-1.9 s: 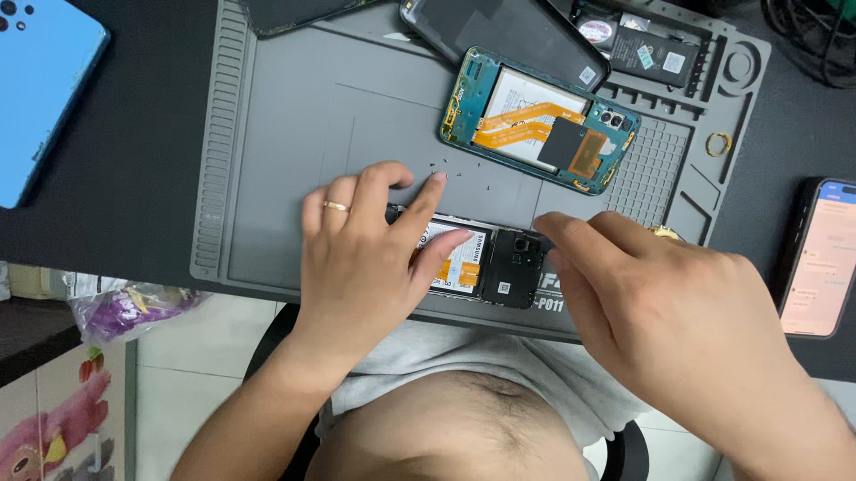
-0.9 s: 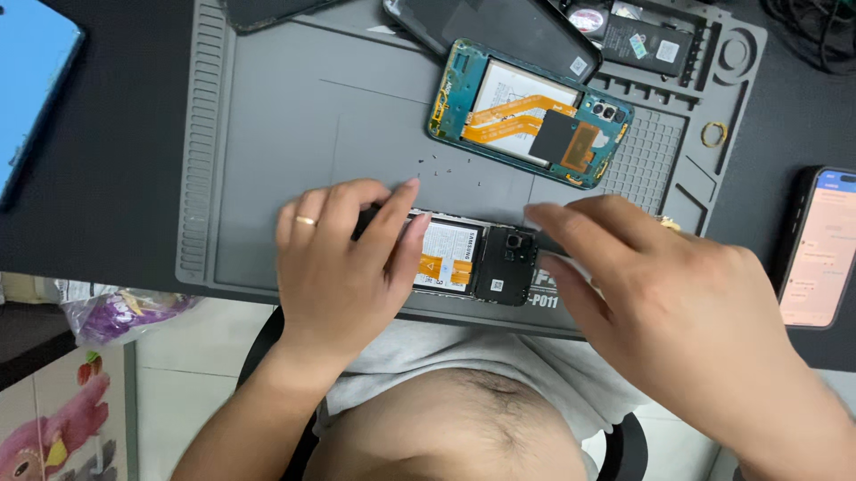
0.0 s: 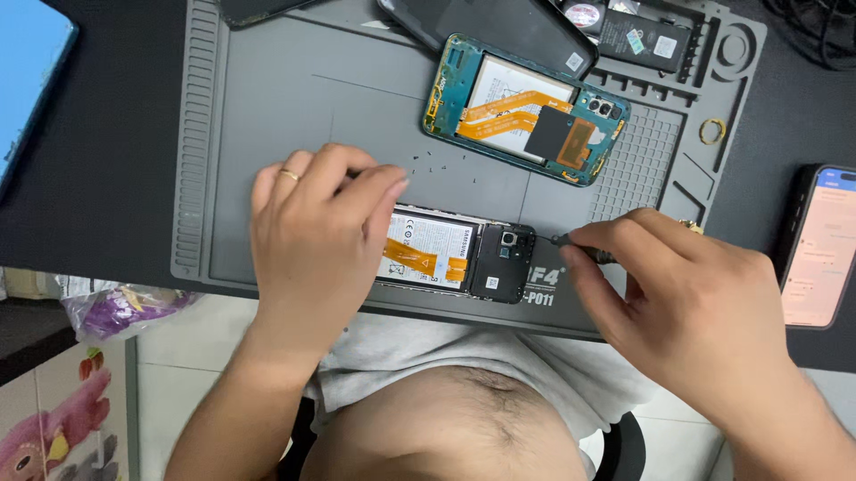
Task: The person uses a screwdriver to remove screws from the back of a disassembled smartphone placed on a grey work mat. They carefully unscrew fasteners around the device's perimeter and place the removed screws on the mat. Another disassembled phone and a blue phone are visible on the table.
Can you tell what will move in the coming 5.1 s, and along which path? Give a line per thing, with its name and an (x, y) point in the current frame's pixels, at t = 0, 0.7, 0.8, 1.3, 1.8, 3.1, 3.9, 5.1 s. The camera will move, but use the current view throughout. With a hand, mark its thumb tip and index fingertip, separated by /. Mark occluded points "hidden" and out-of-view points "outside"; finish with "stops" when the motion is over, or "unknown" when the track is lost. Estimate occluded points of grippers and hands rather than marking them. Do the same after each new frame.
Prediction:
precision screwdriver: (598, 254) (541, 246) (559, 252) (568, 252) (608, 301) (605, 295) (552, 277) (568, 279)
left hand: (393, 178)/(399, 185) (385, 173)/(397, 162) (372, 172)/(390, 161) (473, 260)/(479, 247) (500, 265)/(511, 264) (389, 161)/(395, 156) (334, 173)/(377, 144) (487, 260)/(494, 254)
right hand: (581, 243)/(581, 248) (567, 264)/(545, 232) (545, 271)/(543, 211) (562, 258)/(562, 232) (598, 297)/(593, 310) (603, 283)/(594, 299) (565, 273)/(559, 243) (582, 284)/(575, 282)

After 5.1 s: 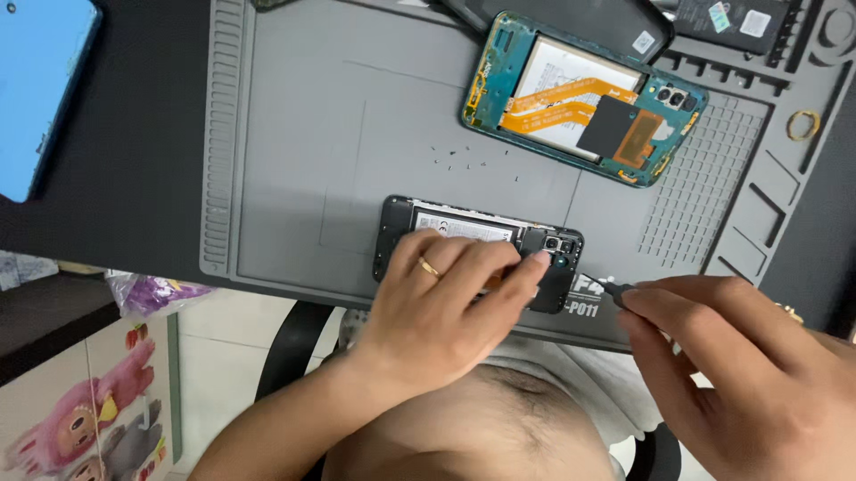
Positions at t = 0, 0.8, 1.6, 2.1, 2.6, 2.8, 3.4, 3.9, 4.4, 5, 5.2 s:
precision screwdriver: (623, 294) (610, 285) (605, 285) (606, 286) (599, 317) (577, 320) (555, 329) (551, 343) (558, 335) (563, 347) (575, 337)
left hand: (529, 267)/(539, 262) (531, 272)/(538, 264) (523, 277)/(534, 263) (518, 278)/(535, 264) (561, 304)/(544, 273) (542, 291)/(526, 285) (497, 297)/(494, 304) (521, 328)/(499, 317) (498, 289)/(477, 305) (503, 307)/(504, 316) (491, 292)/(487, 309)
right hand: (640, 301)/(632, 298) (627, 290)/(621, 287) (625, 288)/(618, 282) (617, 289)/(619, 282) (606, 320)/(608, 312) (594, 326)/(597, 318) (558, 346)/(563, 335) (558, 358)/(567, 347) (567, 343)/(576, 341) (567, 356)/(578, 349) (582, 335)/(583, 337)

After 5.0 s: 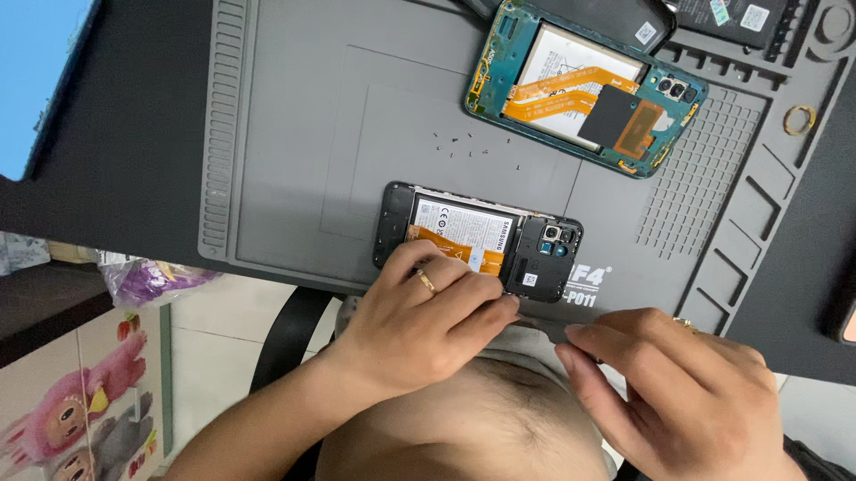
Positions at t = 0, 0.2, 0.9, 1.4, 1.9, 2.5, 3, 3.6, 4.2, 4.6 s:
black opened smartphone: (477, 242) (479, 243) (480, 244) (480, 244) (479, 248) (488, 252) (483, 243) (493, 238) (494, 246) (492, 245)
precision screwdriver: (563, 335) (575, 325) (554, 340) (549, 317) (566, 332) (572, 318) (615, 336) (606, 329) (603, 317) (620, 322)
left hand: (504, 296)/(505, 305) (493, 280)/(489, 297) (399, 136)/(397, 153) (383, 173)/(409, 150) (476, 222)/(430, 127) (473, 258)/(479, 218) (527, 288)/(506, 292) (564, 284)/(570, 250) (583, 292)/(563, 291) (565, 280)/(547, 285)
right hand: (567, 344)/(578, 337) (582, 324)/(584, 325) (593, 364)/(530, 313) (563, 326)/(562, 287) (556, 330)/(578, 317) (594, 330)/(582, 326) (616, 329)/(621, 335) (596, 324)/(622, 328) (646, 329)/(640, 358) (611, 318)/(628, 303)

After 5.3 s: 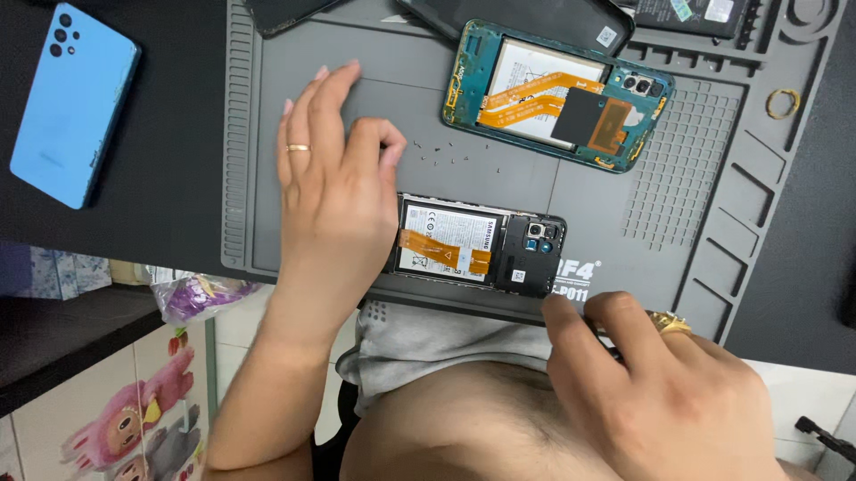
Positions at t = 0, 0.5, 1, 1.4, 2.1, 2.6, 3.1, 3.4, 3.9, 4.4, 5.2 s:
precision screwdriver: (605, 345) (612, 347) (617, 350) (618, 346) (587, 311) (631, 326) (647, 329) (628, 316) (593, 321) (622, 315) (678, 320)
left hand: (382, 151)/(391, 159) (341, 174)/(399, 142) (342, 167)/(398, 139) (340, 169)/(397, 142) (533, 295)/(532, 276) (532, 273)/(531, 289) (544, 281)/(505, 280) (401, 187)/(389, 196) (387, 140)/(396, 136) (332, 198)/(382, 145) (526, 257)/(528, 253)
right hand: (604, 324)/(566, 300) (592, 308)/(564, 307) (619, 331)/(566, 300) (611, 334)/(567, 306) (606, 324)/(592, 315) (623, 315)/(617, 324) (629, 308)/(626, 320) (617, 294)/(617, 303) (618, 327)/(561, 287) (624, 318)/(571, 286) (650, 320)/(653, 327)

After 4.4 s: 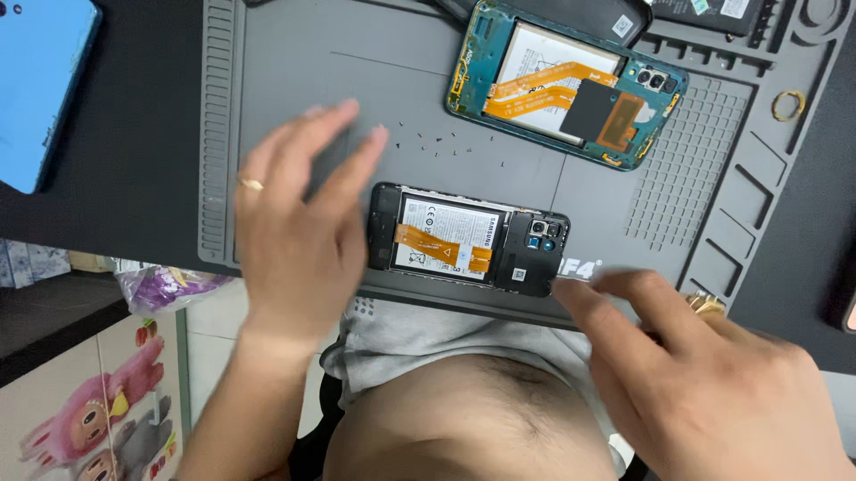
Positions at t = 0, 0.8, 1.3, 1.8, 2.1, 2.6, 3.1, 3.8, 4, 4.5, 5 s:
black opened smartphone: (465, 239) (465, 239) (470, 233) (470, 235) (482, 237) (472, 232) (464, 233) stops
precision screwdriver: (629, 317) (686, 323) (698, 278) (734, 288) (732, 298) (716, 300) (689, 287) stops
left hand: (323, 186)/(382, 131) (530, 254)/(533, 251) (581, 282)/(562, 288) (579, 291)/(578, 288) (592, 288)/(577, 284) (553, 282)/(569, 288) (569, 260)/(546, 286) (563, 257)/(538, 287) (582, 275)/(543, 273) (438, 97)/(418, 116) (510, 275)/(507, 191)
right hand: (630, 320)/(577, 286) (657, 323)/(660, 329) (696, 271)/(708, 268) (717, 286)/(728, 276) (715, 299)/(727, 286) (707, 295)/(713, 287) (689, 283)/(703, 279) (687, 281)/(704, 277) (694, 285)/(707, 280) (691, 286)/(706, 281) (687, 283)/(700, 279)

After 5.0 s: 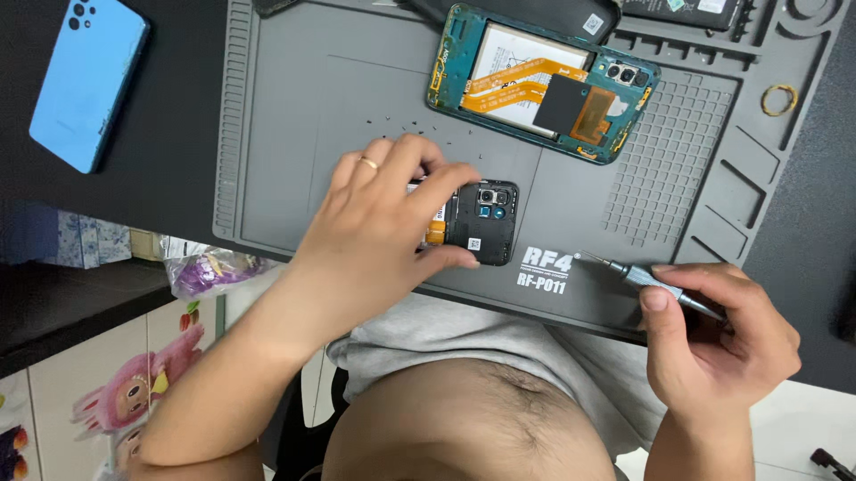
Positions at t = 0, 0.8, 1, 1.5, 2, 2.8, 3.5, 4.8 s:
black opened smartphone: (431, 219) (493, 223) (469, 215) (473, 216) (458, 211) (458, 207) (451, 212) (441, 212)
precision screwdriver: (662, 287) (746, 304) (763, 305) (728, 303) (689, 330) (615, 314) (569, 298) (543, 285)
left hand: (476, 264)/(469, 183) (466, 213)/(431, 122) (435, 205)/(419, 148) (428, 192)/(391, 136) (508, 283)/(506, 233) (508, 274)/(512, 227) (497, 273)/(502, 238) (486, 265)/(492, 238)
right hand: (657, 281)/(672, 279) (756, 301)/(748, 292) (774, 302)/(763, 295) (724, 300)/(747, 296) (664, 339)/(680, 319) (589, 319)/(616, 299) (615, 299)/(548, 296) (540, 283)/(539, 278)

